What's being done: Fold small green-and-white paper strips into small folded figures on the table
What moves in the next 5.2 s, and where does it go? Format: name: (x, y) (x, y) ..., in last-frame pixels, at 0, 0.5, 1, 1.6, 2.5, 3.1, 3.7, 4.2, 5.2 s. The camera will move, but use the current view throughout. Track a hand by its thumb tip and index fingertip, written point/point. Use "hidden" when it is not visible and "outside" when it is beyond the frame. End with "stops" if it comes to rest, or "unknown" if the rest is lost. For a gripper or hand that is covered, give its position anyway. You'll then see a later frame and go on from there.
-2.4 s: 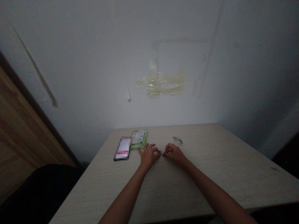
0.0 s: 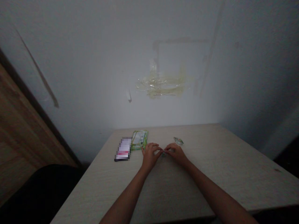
left hand: (162, 152)/(162, 151) (162, 151)/(161, 150) (160, 149)/(160, 149) (156, 148)/(157, 148) (154, 150)/(155, 150) (159, 153)/(160, 150) (161, 152)/(158, 152) (161, 151)/(157, 151) (163, 155)/(163, 153)
right hand: (165, 151)/(165, 151) (166, 150)/(166, 150) (167, 148)/(167, 149) (168, 146)/(169, 147) (170, 147)/(170, 147) (169, 150)/(166, 150) (166, 152)/(168, 150) (166, 151)/(167, 149) (167, 149)/(168, 148)

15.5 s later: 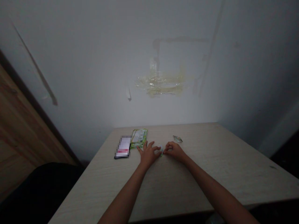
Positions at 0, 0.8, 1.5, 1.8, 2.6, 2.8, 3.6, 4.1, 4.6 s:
right hand: (164, 153)/(167, 150) (164, 149)/(166, 147) (165, 148)/(165, 144) (166, 150)/(163, 143) (167, 148)/(167, 139) (166, 148)/(167, 139) (166, 148)/(165, 143) stops

